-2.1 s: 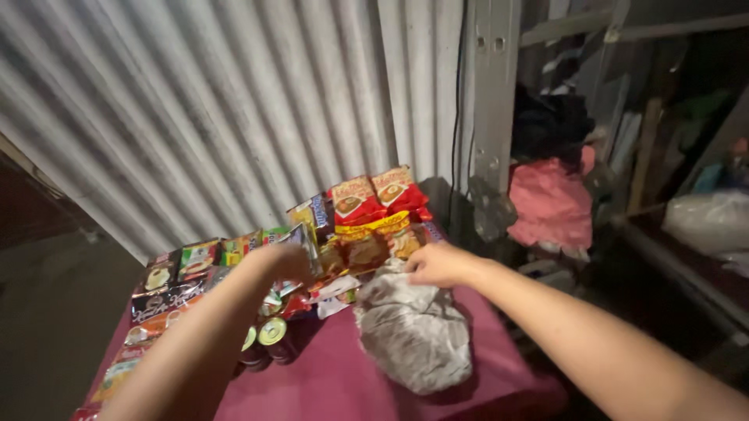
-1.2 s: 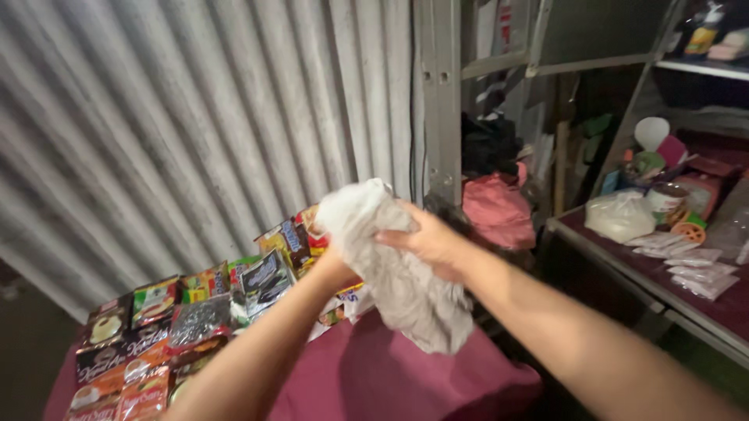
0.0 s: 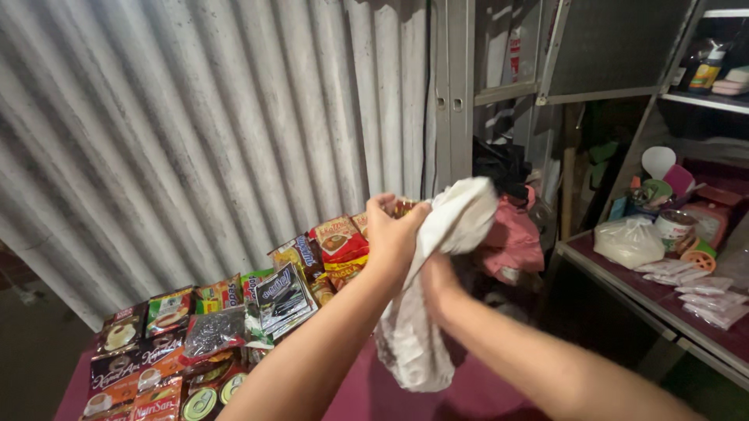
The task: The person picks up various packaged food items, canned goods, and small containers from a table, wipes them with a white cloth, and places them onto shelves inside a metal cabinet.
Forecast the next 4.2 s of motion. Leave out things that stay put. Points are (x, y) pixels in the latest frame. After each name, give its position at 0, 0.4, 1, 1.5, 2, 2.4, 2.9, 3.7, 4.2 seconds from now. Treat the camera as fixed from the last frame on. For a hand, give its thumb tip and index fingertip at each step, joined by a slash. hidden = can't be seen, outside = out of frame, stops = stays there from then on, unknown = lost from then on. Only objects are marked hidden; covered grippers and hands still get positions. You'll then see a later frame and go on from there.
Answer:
white cloth: (427, 287) (419, 285) (426, 281) (425, 268) (397, 272) (407, 348) hidden hidden hidden
dark red sardine can: (401, 212) (416, 201) (409, 214) (408, 202) (367, 216) (369, 205) (551, 162) outside outside
left hand: (431, 208)/(400, 193) (420, 192)/(416, 186) (401, 195)/(391, 213) (404, 189)/(403, 211) (356, 198)/(386, 204) (344, 174)/(374, 188) (554, 153)/(529, 150) outside (731, 126)/outside
right hand: (423, 234)/(409, 226) (431, 215)/(410, 215) (439, 206)/(418, 216) (434, 191)/(417, 192) (387, 243)/(380, 229) (407, 307)/(396, 281) (533, 188)/(534, 160) outside outside

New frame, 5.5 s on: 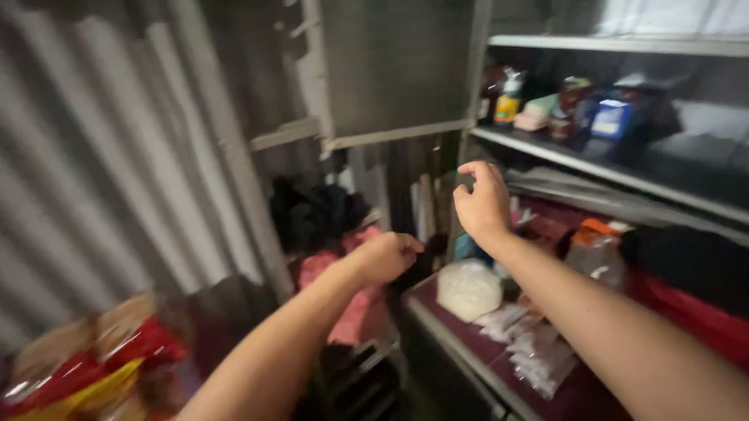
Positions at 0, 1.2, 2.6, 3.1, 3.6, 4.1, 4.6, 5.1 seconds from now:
left hand: (408, 256)/(416, 249) outside outside outside outside outside outside outside
right hand: (461, 187)/(464, 171) outside outside outside outside outside outside outside

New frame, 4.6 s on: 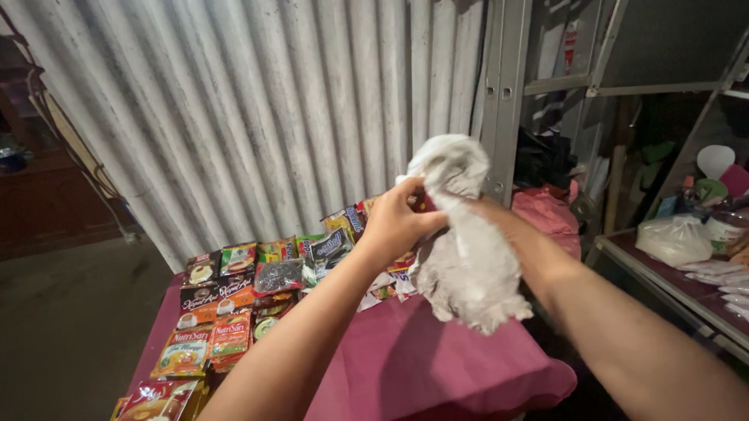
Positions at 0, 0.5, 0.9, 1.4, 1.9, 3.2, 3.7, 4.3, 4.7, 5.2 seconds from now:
white cloth: (465, 240) (454, 252) (448, 252) (441, 257) (422, 323) stops
dark red sardine can: (423, 208) (425, 218) (411, 195) (394, 200) (469, 191) outside outside outside outside hidden
left hand: (452, 218)/(434, 194) (452, 230)/(436, 201) (384, 162)/(410, 174) (364, 170)/(383, 180) (472, 169)/(440, 164) outside outside outside (725, 167)/(735, 160) (540, 189)/(547, 180)
right hand: (446, 193)/(431, 194) (438, 199)/(422, 205) (431, 217)/(428, 210) (430, 208)/(427, 190) (463, 222)/(481, 178) outside outside outside outside (611, 160)/(620, 138)

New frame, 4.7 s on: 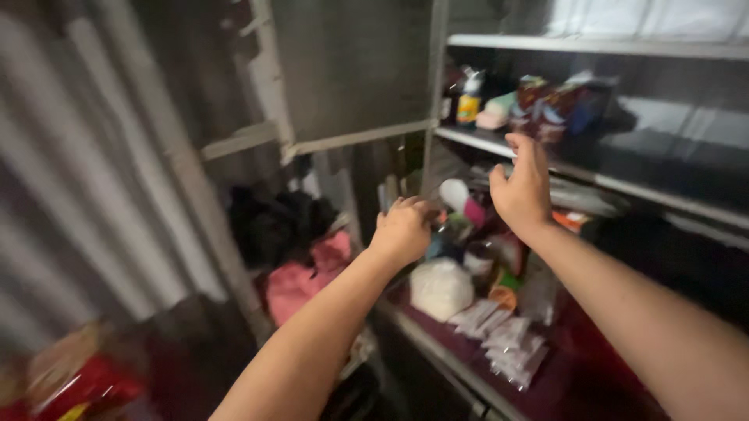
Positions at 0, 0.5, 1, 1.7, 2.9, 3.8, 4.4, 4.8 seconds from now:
left hand: (425, 226)/(434, 215) (210, 323)/(224, 301) outside outside outside outside outside outside
right hand: (499, 166)/(509, 138) (296, 256)/(297, 226) outside outside outside outside outside outside

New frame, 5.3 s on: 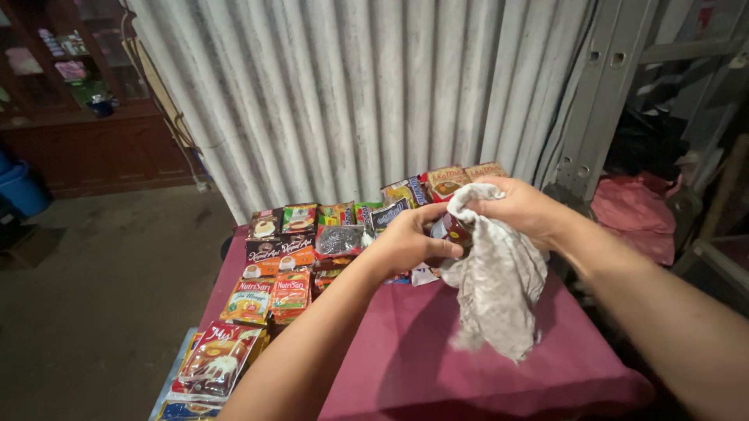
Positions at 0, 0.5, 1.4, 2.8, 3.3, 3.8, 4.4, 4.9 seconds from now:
white cloth: (496, 275) (486, 276) (468, 253) (443, 261) (440, 281) (427, 276) (415, 313) (415, 313)
dark red sardine can: (452, 232) (445, 230) (433, 216) (397, 197) (401, 198) (402, 198) (517, 184) outside
left hand: (458, 251)/(462, 208) (456, 255)/(455, 209) (436, 242)/(434, 195) (390, 178)/(410, 190) (393, 182)/(415, 197) (401, 185)/(400, 188) (510, 175)/(513, 169) outside
right hand: (464, 205)/(454, 199) (465, 212)/(454, 204) (458, 194)/(452, 182) (435, 215)/(437, 189) (426, 213)/(432, 200) (438, 215)/(433, 208) (541, 195)/(522, 183) outside

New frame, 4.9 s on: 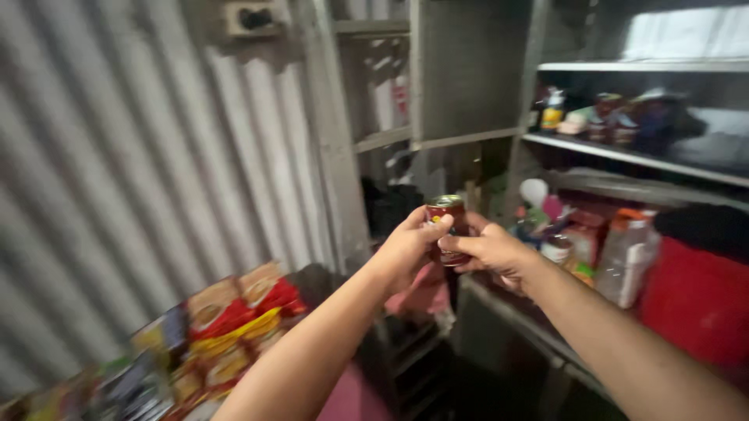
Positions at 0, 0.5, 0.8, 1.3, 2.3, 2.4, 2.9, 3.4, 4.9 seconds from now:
dark red sardine can: (447, 229) (602, 173) (638, 137) (615, 117) (601, 114) (601, 114) hidden hidden hidden
left hand: (444, 217)/(449, 208) (586, 191)/(580, 173) (601, 188)/(602, 179) (581, 159)/(582, 153) (538, 187)/(542, 184) (522, 198)/(525, 195) (463, 260)/(465, 257) (374, 325)/(375, 321) outside
right hand: (447, 241)/(442, 222) (583, 187)/(593, 170) (611, 150)/(648, 137) (601, 133)/(639, 103) (581, 154)/(593, 132) (571, 163)/(580, 141) (438, 228)/(438, 205) (269, 331)/(267, 310) outside

